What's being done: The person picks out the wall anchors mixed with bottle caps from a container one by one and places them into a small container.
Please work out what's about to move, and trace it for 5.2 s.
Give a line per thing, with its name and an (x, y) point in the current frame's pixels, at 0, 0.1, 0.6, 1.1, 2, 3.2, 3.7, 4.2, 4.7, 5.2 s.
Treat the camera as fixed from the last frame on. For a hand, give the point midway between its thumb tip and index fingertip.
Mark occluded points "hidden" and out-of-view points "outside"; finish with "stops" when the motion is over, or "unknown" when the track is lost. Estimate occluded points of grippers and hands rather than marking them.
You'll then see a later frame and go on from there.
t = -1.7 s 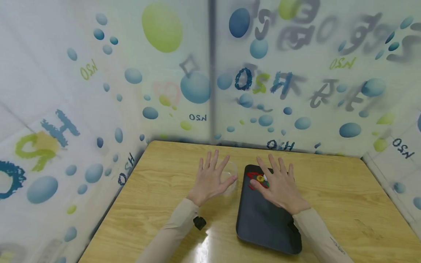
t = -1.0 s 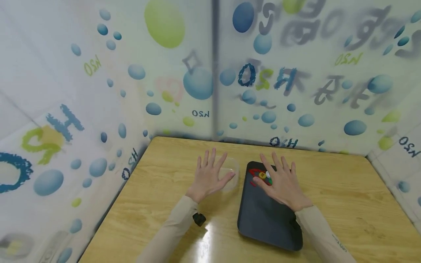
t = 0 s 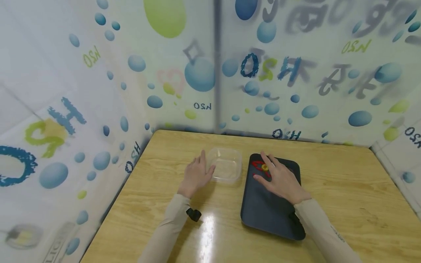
small red wall anchor: (255, 177) (255, 177) (255, 177) (255, 177) (255, 177) (256, 173) (259, 168) (255, 163) (246, 159) (236, 158)
left hand: (206, 158) (205, 161) (202, 170) stops
right hand: (255, 165) (255, 166) (252, 171) (251, 173) (252, 174) (254, 173) (256, 169) (254, 165) (245, 161) (236, 159)

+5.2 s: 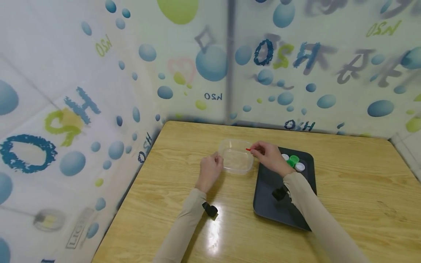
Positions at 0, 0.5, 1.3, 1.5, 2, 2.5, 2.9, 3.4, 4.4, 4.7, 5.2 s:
small red wall anchor: (248, 150) (241, 148) (231, 152) (230, 162) stops
right hand: (248, 151) (240, 149) (230, 151) (230, 151) (235, 149) (246, 148) (259, 148) (267, 152) (279, 162) stops

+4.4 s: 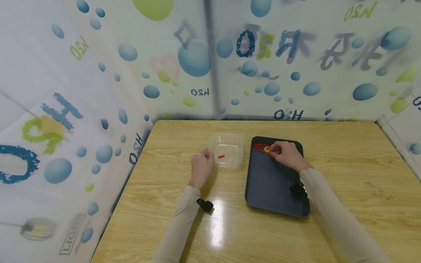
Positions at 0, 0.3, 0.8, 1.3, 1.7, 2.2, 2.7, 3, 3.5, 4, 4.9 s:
small red wall anchor: hidden hidden hidden (269, 155) (269, 154) (263, 150) (255, 146) (250, 144) (237, 145) (230, 146) (225, 156)
right hand: (268, 153) (269, 154) (268, 156) (268, 157) (268, 157) (263, 152) (253, 147) (247, 145) (236, 147) (229, 147) (224, 147)

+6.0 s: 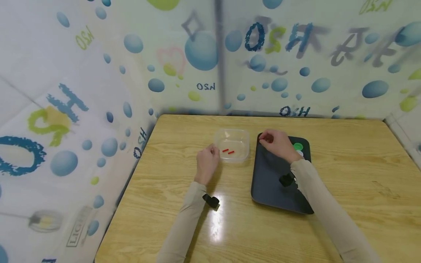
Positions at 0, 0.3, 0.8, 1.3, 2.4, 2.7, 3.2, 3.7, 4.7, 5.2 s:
small red wall anchor: (282, 154) (282, 154) (282, 154) (282, 154) (281, 152) (280, 152) (276, 148) (270, 143) (249, 137) (240, 138)
right hand: (256, 140) (263, 142) (272, 146) (277, 151) (279, 153) (277, 154) (274, 148) (269, 143) (247, 138) (238, 139)

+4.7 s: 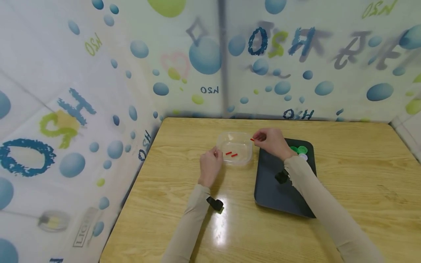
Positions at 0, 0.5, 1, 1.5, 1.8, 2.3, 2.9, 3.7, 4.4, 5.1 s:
small red wall anchor: (253, 140) (243, 140) (238, 142) (233, 153) stops
right hand: (251, 140) (242, 141) (236, 142) (230, 144) (231, 143) (246, 136) (256, 137) (268, 149) stops

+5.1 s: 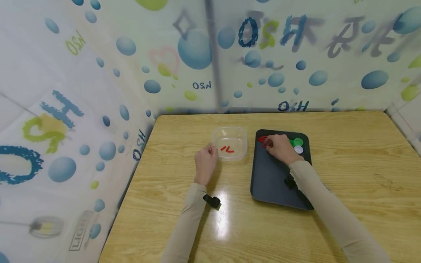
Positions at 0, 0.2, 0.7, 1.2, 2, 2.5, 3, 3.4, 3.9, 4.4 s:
small red wall anchor: (265, 145) (266, 145) (265, 144) (261, 136) (242, 135) (235, 136) (230, 138) (227, 139) (228, 152) (228, 152)
right hand: (262, 145) (263, 145) (264, 144) (259, 137) (240, 136) (234, 137) (228, 138) (226, 138) (224, 137) (230, 136)

